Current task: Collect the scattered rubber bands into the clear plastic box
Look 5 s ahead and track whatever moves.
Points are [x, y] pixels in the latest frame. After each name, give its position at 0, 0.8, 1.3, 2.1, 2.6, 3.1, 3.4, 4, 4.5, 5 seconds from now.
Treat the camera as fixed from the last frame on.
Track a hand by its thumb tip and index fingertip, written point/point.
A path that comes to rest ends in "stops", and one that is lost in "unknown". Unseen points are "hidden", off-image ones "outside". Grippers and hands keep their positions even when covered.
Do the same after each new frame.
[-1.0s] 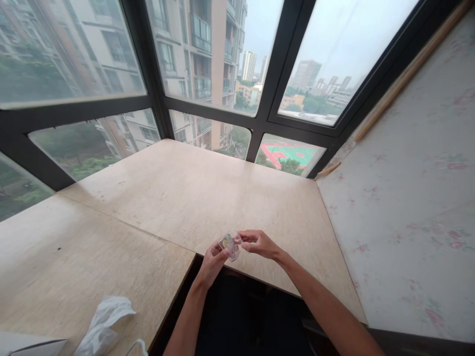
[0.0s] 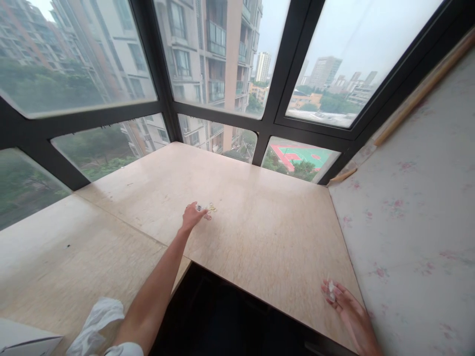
clear plastic box: [198, 209] [270, 240] [310, 259] [322, 269] stops
clear plastic lid: [330, 290] [342, 271] [337, 255] stops
bunch of colored rubber bands: [207, 212] [207, 210] [207, 210] [207, 210] [210, 211] [210, 205] [230, 203] [231, 208] [233, 206] [235, 213]
left hand: [206, 210]/[199, 204] [278, 249]/[267, 230] [316, 273]/[311, 250] [290, 259]/[285, 238] [215, 217]/[208, 207] [214, 202]/[208, 196] [234, 211]/[234, 201] [209, 211]/[203, 206] [234, 211]/[236, 211] [242, 209]/[243, 212]
right hand: [335, 289]/[330, 282] [349, 271]/[341, 267] [344, 250]/[341, 252] [387, 273]/[370, 258] [328, 303]/[318, 295] [281, 275]/[278, 277] stops

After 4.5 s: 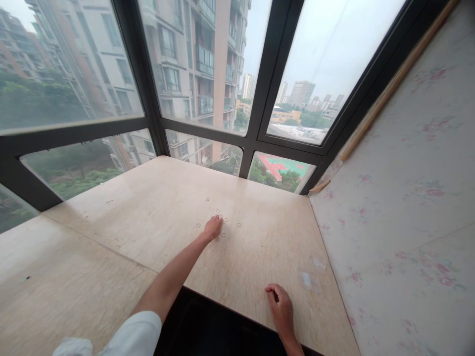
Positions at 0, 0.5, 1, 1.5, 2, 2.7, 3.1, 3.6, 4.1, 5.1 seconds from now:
bunch of colored rubber bands: [220, 221] [222, 228] [224, 230] [220, 225] stops
left hand: [221, 226]/[223, 225] [229, 223]/[230, 226] [235, 227]/[231, 231] [211, 222]/[208, 217] [186, 218]/[184, 217] [221, 241]/[222, 236] [202, 241]/[205, 244] [176, 239]/[177, 236] [208, 255]/[214, 250] [183, 246]/[185, 241]

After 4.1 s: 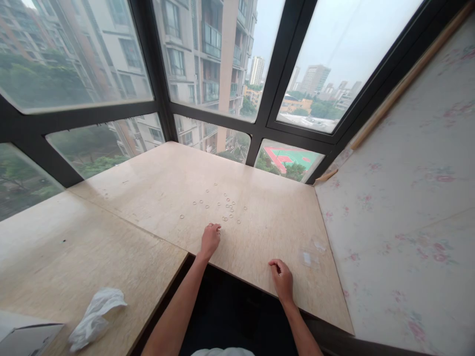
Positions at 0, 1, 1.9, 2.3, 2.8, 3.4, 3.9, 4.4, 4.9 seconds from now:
left hand: [216, 232]/[221, 228] [194, 222]/[196, 219] [222, 223]/[227, 222] [207, 219]/[209, 220] [225, 233]/[228, 229] [248, 247]/[250, 244] [250, 235]/[250, 230] [242, 240]/[245, 238] [240, 240]/[245, 239]
right hand: [274, 265]/[270, 265] [274, 263]/[269, 264] [231, 236]/[226, 230] [247, 228]/[243, 223] [227, 225]/[223, 219] [290, 263]/[282, 259] [295, 276]/[288, 274] stops

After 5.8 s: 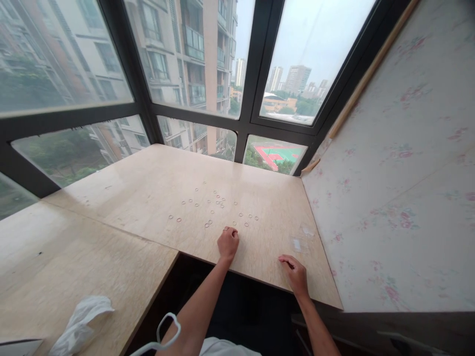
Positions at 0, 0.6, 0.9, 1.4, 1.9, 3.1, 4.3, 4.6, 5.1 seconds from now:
red rubber band: [246, 224] [246, 224] [246, 224] [246, 224] [246, 224] [277, 234] [293, 235] stops
left hand: [233, 233]/[236, 234] [234, 233]/[236, 234] [234, 233]/[236, 230] [233, 235]/[234, 231] [232, 233]/[234, 232] [232, 232]/[234, 231] [237, 223]/[236, 222] [241, 215]/[238, 212] [242, 212]/[239, 216]
right hand: [283, 261]/[279, 261] [283, 261]/[279, 260] [284, 261]/[279, 260] [284, 259]/[280, 259] [255, 231]/[253, 227] [276, 231]/[277, 236] [305, 251]/[307, 248] [308, 252]/[310, 249] [307, 258]/[307, 259]

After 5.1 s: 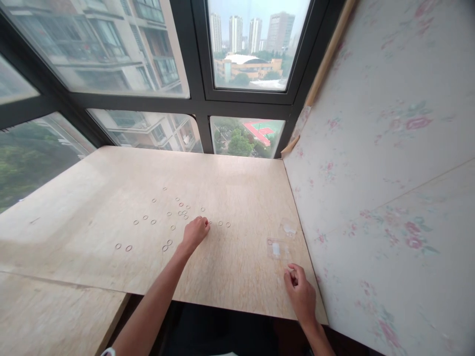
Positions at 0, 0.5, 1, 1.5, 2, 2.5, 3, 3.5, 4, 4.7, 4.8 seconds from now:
thin rubber band: [209, 223] [215, 232] [271, 239] [268, 239] [278, 219] [274, 220] [275, 239] hidden hidden hidden hidden
left hand: [208, 223]/[207, 228] [211, 232]/[209, 235] [268, 240]/[269, 241] [267, 241]/[268, 241] [277, 224]/[280, 220] [275, 222]/[276, 225] [273, 242]/[276, 243] [240, 242]/[244, 241] [215, 267]/[221, 265] [212, 270]/[218, 269] [212, 269]/[218, 270]
right hand: [287, 272]/[289, 268] [290, 273]/[289, 270] [295, 272]/[293, 269] [293, 271]/[290, 269] [292, 270]/[290, 268] [293, 270]/[290, 267] [293, 270]/[290, 267] [293, 272]/[292, 269] [222, 250]/[223, 245] [175, 222]/[181, 218] [172, 224]/[178, 221]

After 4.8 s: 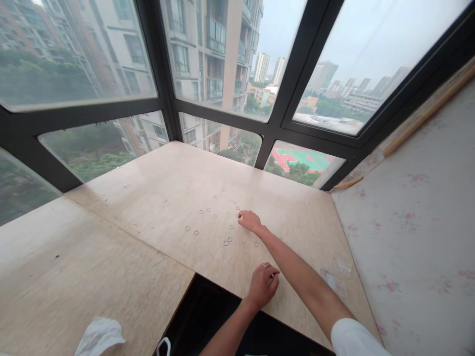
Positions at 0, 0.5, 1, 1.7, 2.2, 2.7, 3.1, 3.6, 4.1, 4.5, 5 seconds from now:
red rubber band: [196, 232] [196, 232] [196, 232] [196, 232] [196, 232] [196, 232] [196, 232] [196, 232] [196, 235] [206, 233] [266, 235]
dark rubber band: [226, 243] [225, 242] [229, 249] [323, 263] [343, 271] hidden hidden hidden hidden hidden hidden
left hand: [276, 275]/[281, 277] [275, 275]/[280, 277] [274, 274]/[274, 282] [278, 272]/[281, 272] [280, 271]/[282, 270] [276, 269]/[278, 269] [237, 237]/[237, 234] [195, 233]/[193, 229] [197, 234]/[195, 239] [210, 235]/[207, 238] [270, 238]/[267, 236]
right hand: [236, 221]/[238, 220] [227, 243]/[224, 240] [232, 252]/[231, 251] [325, 261]/[324, 264] [348, 272]/[342, 270] [312, 299]/[305, 296] [312, 299]/[304, 294] [311, 298]/[305, 294] [309, 296]/[305, 292] stops

